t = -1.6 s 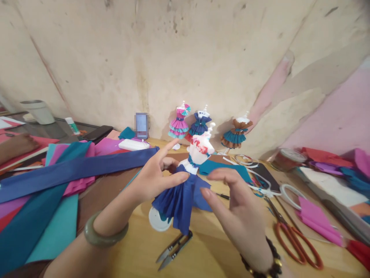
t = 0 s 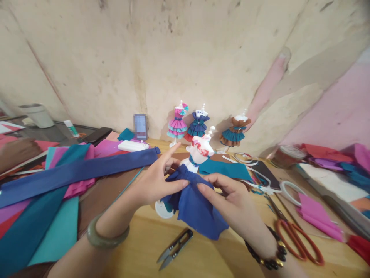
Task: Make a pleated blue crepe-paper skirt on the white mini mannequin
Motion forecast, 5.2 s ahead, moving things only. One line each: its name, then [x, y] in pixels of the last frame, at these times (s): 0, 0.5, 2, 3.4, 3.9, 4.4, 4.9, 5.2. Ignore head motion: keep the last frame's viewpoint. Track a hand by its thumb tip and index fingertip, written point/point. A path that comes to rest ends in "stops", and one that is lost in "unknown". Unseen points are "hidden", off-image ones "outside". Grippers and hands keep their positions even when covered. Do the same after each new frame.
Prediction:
white mini mannequin with teal underskirt: [188, 168] [190, 171] [194, 171] [182, 169] [179, 167] [181, 167] [187, 176] [190, 178]
pleated blue crepe-paper piece: [194, 204] [196, 212] [197, 210] [177, 196] [175, 194] [179, 194] [182, 209] [184, 211]
left hand: [188, 182]/[179, 144] [189, 184]/[181, 143] [192, 187]/[183, 146] [188, 169]/[171, 145] [184, 165]/[169, 144] [186, 167]/[170, 143] [189, 184]/[180, 143] [191, 189]/[184, 146]
right hand: [198, 184]/[197, 188] [196, 189]/[192, 190] [199, 181]/[201, 184] [193, 210]/[184, 196] [187, 220]/[176, 216] [175, 224]/[164, 218] [196, 190]/[200, 181] [192, 191]/[195, 176]

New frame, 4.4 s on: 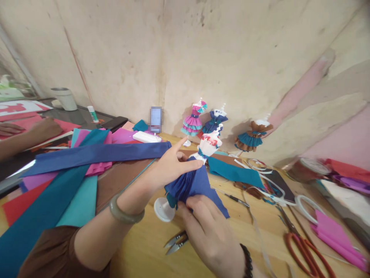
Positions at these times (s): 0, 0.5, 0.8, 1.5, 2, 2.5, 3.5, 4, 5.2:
white mini mannequin with teal underskirt: [196, 161] [204, 171] [206, 173] [204, 170] [204, 171] [205, 172] [208, 175] [210, 175] [197, 164]
pleated blue crepe-paper piece: [194, 187] [196, 201] [198, 203] [198, 203] [203, 210] [205, 213] [206, 215] [207, 216] [196, 191]
left hand: [203, 162]/[186, 138] [207, 178]/[198, 138] [208, 183]/[202, 142] [204, 183]/[200, 140] [204, 187]/[201, 140] [206, 185]/[204, 139] [208, 192]/[206, 142] [211, 193]/[208, 143] [205, 165]/[186, 142]
right hand: [189, 214]/[177, 207] [213, 185]/[217, 177] [208, 185]/[212, 173] [210, 188]/[212, 180] [214, 191]/[210, 191] [215, 186]/[213, 191] [213, 188]/[215, 192] [214, 187]/[216, 191] [209, 212]/[195, 208]

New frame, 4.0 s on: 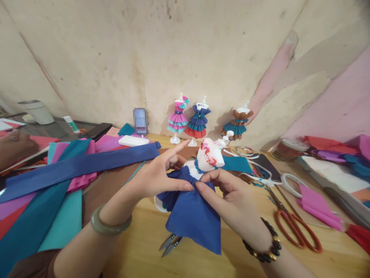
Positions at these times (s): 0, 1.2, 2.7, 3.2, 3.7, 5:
white mini mannequin with teal underskirt: [194, 171] [182, 162] [192, 172] [195, 176] [204, 171] [198, 170]
pleated blue crepe-paper piece: [193, 213] [182, 190] [187, 212] [189, 216] [198, 207] [198, 206]
left hand: [195, 190]/[190, 139] [188, 162]/[170, 141] [193, 185]/[179, 137] [196, 193]/[174, 137] [196, 169]/[178, 138] [199, 187]/[197, 149]
right hand: [198, 182]/[201, 187] [192, 210]/[179, 208] [193, 182]/[198, 163] [193, 184]/[200, 156] [201, 174]/[213, 147] [196, 176]/[221, 143]

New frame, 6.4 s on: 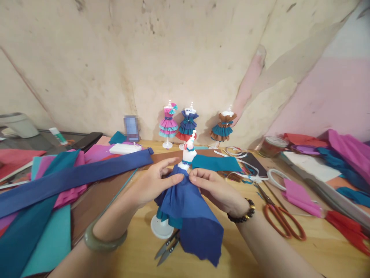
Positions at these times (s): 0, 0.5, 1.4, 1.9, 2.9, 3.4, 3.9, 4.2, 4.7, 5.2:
white mini mannequin with teal underskirt: [182, 170] [171, 167] [174, 170] [172, 170] [176, 176] [177, 176] [181, 178] [177, 174] [175, 169] [172, 173]
pleated blue crepe-paper piece: [191, 210] [178, 201] [178, 213] [177, 216] [178, 217] [178, 218] [181, 221] [181, 217] [176, 207] [175, 211]
left hand: [185, 176]/[181, 159] [175, 167]/[168, 153] [177, 179]/[172, 156] [175, 179]/[174, 156] [173, 183]/[172, 162] [173, 183]/[171, 153] [176, 184]/[170, 148] [171, 182]/[166, 149] [174, 179]/[167, 147] [169, 180]/[164, 150]

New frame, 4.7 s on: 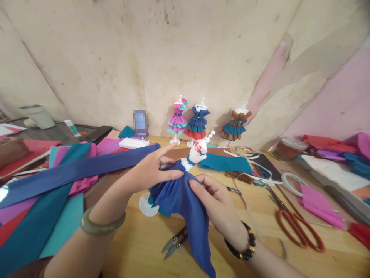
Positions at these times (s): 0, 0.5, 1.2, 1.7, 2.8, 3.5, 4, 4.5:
white mini mannequin with teal underskirt: [185, 166] [181, 170] [184, 171] [186, 169] [191, 171] [192, 171] [192, 173] [180, 165]
pleated blue crepe-paper piece: [186, 204] [184, 207] [186, 212] [185, 211] [190, 206] [193, 206] [191, 211] [180, 187]
left hand: [184, 175]/[177, 143] [179, 176]/[173, 146] [182, 177]/[178, 146] [185, 177]/[180, 145] [189, 177]/[184, 146] [194, 175]/[186, 146] [192, 174]/[184, 149] [183, 157]/[173, 144]
right hand: [188, 181]/[189, 191] [189, 182]/[187, 194] [184, 190]/[182, 197] [185, 189]/[178, 192] [188, 184]/[188, 191] [189, 182]/[192, 193] [187, 185]/[198, 194] [193, 225]/[185, 227]

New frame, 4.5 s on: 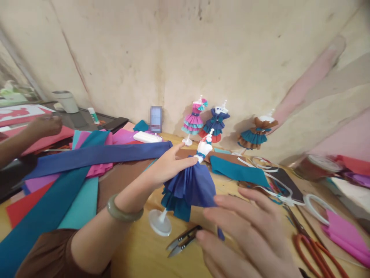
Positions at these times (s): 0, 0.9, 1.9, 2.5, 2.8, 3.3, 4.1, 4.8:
white mini mannequin with teal underskirt: [194, 164] [203, 166] [211, 171] [217, 177] [227, 172] [248, 162] [249, 161] [245, 163]
pleated blue crepe-paper piece: [192, 187] [205, 192] [211, 209] [214, 220] [220, 205] [240, 188] [234, 179] [234, 183]
left hand: [201, 157]/[189, 142] [205, 164]/[193, 143] [212, 175]/[203, 146] [217, 186]/[203, 142] [210, 161]/[198, 136] [219, 188]/[233, 184] [205, 177]/[225, 179] [215, 183]/[221, 191]
right hand: [211, 229]/[203, 229] [196, 224]/[184, 217] [218, 178]/[224, 167] [213, 183]/[214, 172] [224, 179]/[225, 169] [245, 165]/[245, 162] [246, 160]/[244, 159] [241, 162]/[239, 159]

